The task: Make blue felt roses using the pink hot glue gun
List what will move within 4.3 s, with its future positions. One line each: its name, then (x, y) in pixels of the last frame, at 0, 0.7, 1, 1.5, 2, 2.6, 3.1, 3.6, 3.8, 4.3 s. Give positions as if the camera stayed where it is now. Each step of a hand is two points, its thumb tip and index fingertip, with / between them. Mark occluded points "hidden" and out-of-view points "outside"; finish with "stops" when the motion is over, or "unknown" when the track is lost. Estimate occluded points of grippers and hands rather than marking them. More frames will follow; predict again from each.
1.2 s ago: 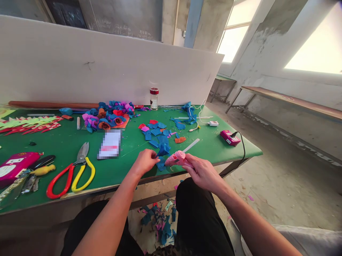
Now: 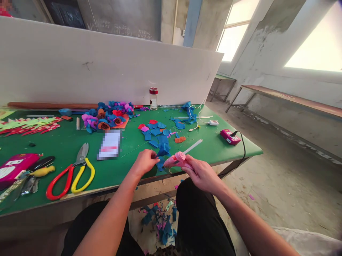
pink hot glue gun: (178, 160) (190, 155) (195, 153) (201, 149) (213, 153) stops
blue felt rose: (164, 147) (164, 147) (162, 145) (158, 147) (155, 147) (151, 139) (154, 153) (145, 143) (145, 146) (146, 146)
blue felt petal: (161, 164) (161, 164) (161, 164) (161, 164) (161, 164) (167, 144) (181, 127) (164, 138) (160, 139) (160, 141)
left hand: (159, 160)/(155, 164) (159, 160)/(156, 164) (162, 159)/(157, 162) (159, 162)/(154, 163) (153, 162)/(149, 166) (150, 153)/(149, 156) (153, 159)/(150, 165) (155, 157)/(153, 158) stops
right hand: (185, 167)/(180, 165) (194, 160)/(189, 157) (199, 157)/(196, 157) (204, 148)/(204, 149) (176, 154)/(172, 156) (175, 144)/(175, 148) (191, 133)/(188, 134) (173, 140)/(168, 143) (169, 143)/(164, 146) (168, 145)/(163, 148)

